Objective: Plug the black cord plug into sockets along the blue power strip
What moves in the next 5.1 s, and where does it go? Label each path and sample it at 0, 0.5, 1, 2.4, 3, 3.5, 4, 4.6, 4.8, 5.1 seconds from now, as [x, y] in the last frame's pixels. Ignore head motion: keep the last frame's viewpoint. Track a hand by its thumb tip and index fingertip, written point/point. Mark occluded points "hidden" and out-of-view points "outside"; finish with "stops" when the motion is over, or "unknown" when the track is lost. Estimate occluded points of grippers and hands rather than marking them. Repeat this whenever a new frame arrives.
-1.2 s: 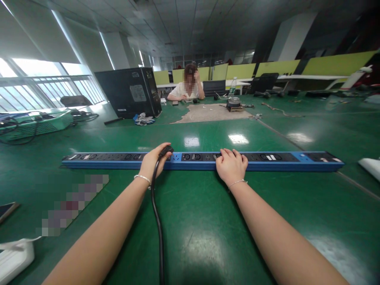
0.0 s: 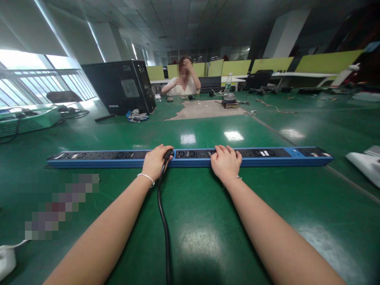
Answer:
black power cord plug: [169, 154] [167, 144] [199, 145] [203, 151] [200, 161] [198, 152] stops
left hand: [172, 156]/[173, 149] [171, 148]/[170, 140] [203, 149]/[202, 143] [204, 152]/[205, 147] [198, 160]/[201, 148] [197, 161]/[195, 149] stops
right hand: [217, 154]/[214, 148] [217, 153]/[214, 148] [218, 153]/[214, 148] [219, 153]/[215, 148] [199, 162]/[193, 148] [202, 159]/[194, 154] [201, 154]/[196, 148] stops

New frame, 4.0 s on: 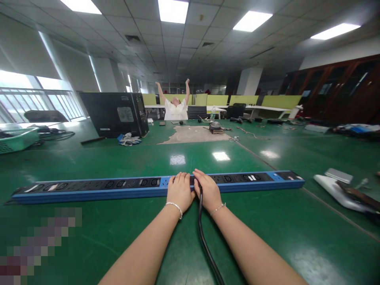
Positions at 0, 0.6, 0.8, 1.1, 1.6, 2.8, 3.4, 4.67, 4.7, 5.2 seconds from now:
black power cord plug: [194, 179] [195, 178] [195, 178] [194, 179] [196, 179] [242, 174] [239, 177] [267, 174] [268, 174] [269, 176]
right hand: [196, 181]/[191, 174] [197, 180]/[191, 174] [197, 180]/[191, 174] [197, 180]/[192, 174] [197, 179]/[192, 173] [245, 171]/[239, 168] [238, 177]/[233, 171] [268, 171]/[264, 169] [268, 171]/[264, 169] [268, 174]/[265, 169]

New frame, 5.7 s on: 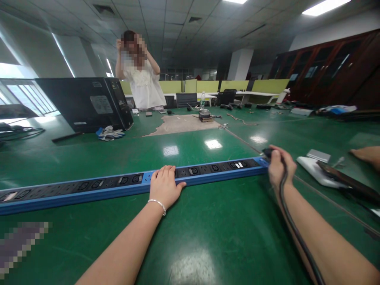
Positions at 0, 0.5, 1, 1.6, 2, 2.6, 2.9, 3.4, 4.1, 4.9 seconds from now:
black power cord plug: [268, 152] [266, 158] [263, 161] [265, 159] [256, 159] [255, 159] [254, 159] [254, 161] [271, 150] [227, 163]
right hand: [276, 152]/[269, 148] [269, 156]/[266, 153] [264, 160]/[261, 156] [272, 157]/[269, 153] [259, 157]/[256, 154] [257, 158]/[253, 155] [257, 158]/[253, 155] [255, 162]/[251, 157] [269, 153]/[264, 147] [228, 161]/[224, 157]

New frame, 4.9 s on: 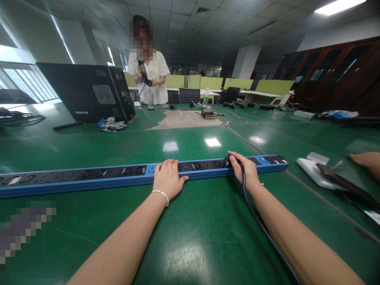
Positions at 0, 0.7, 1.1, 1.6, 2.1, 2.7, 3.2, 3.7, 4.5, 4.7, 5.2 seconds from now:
black power cord plug: [229, 160] [229, 162] [243, 152] [188, 161] [187, 162] [185, 165] [188, 168] [187, 168] [147, 160] [145, 166] [150, 168]
left hand: [186, 175]/[178, 162] [183, 176]/[178, 162] [183, 176]/[175, 161] [183, 176]/[175, 161] [183, 176]/[176, 162] [182, 175]/[176, 161] [185, 170]/[190, 161] [188, 167]/[188, 162] [152, 162]/[150, 156] [148, 167]/[146, 160] [152, 169]/[152, 163]
right hand: [231, 157]/[227, 154] [227, 163]/[223, 157] [243, 154]/[239, 149] [188, 157]/[184, 154] [186, 158]/[182, 156] [184, 168]/[181, 159] [192, 176]/[189, 159] stops

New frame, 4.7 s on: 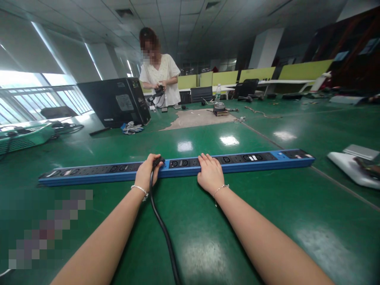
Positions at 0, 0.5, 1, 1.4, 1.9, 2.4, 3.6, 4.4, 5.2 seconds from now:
black power cord plug: [158, 162] [162, 164] [162, 165] [156, 157] [127, 162] [129, 166] [160, 158] [162, 163] [162, 165]
left hand: [161, 162]/[159, 156] [165, 164]/[164, 159] [165, 166]/[164, 161] [159, 159]/[157, 154] [129, 164]/[127, 159] [134, 168]/[132, 162] [163, 160]/[163, 155] [166, 165]/[165, 160] [163, 164]/[162, 158]

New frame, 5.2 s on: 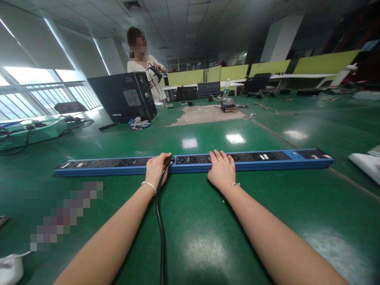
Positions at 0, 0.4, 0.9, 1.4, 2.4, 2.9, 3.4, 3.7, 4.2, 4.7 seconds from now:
black power cord plug: [169, 161] [195, 155] [199, 153] [199, 156] [201, 161] [200, 160] [245, 148] [250, 152] [247, 155] [248, 155]
left hand: [170, 160]/[169, 154] [196, 158]/[196, 151] [202, 156]/[202, 150] [201, 158]/[200, 153] [197, 167]/[197, 155] stops
right hand: [213, 167]/[211, 153] [213, 166]/[210, 153] [212, 166]/[210, 153] [212, 166]/[210, 153] [201, 165]/[199, 151] [204, 163]/[198, 153] [245, 151]/[243, 142] [253, 153]/[249, 147] [249, 159]/[245, 150] [249, 160]/[245, 151]

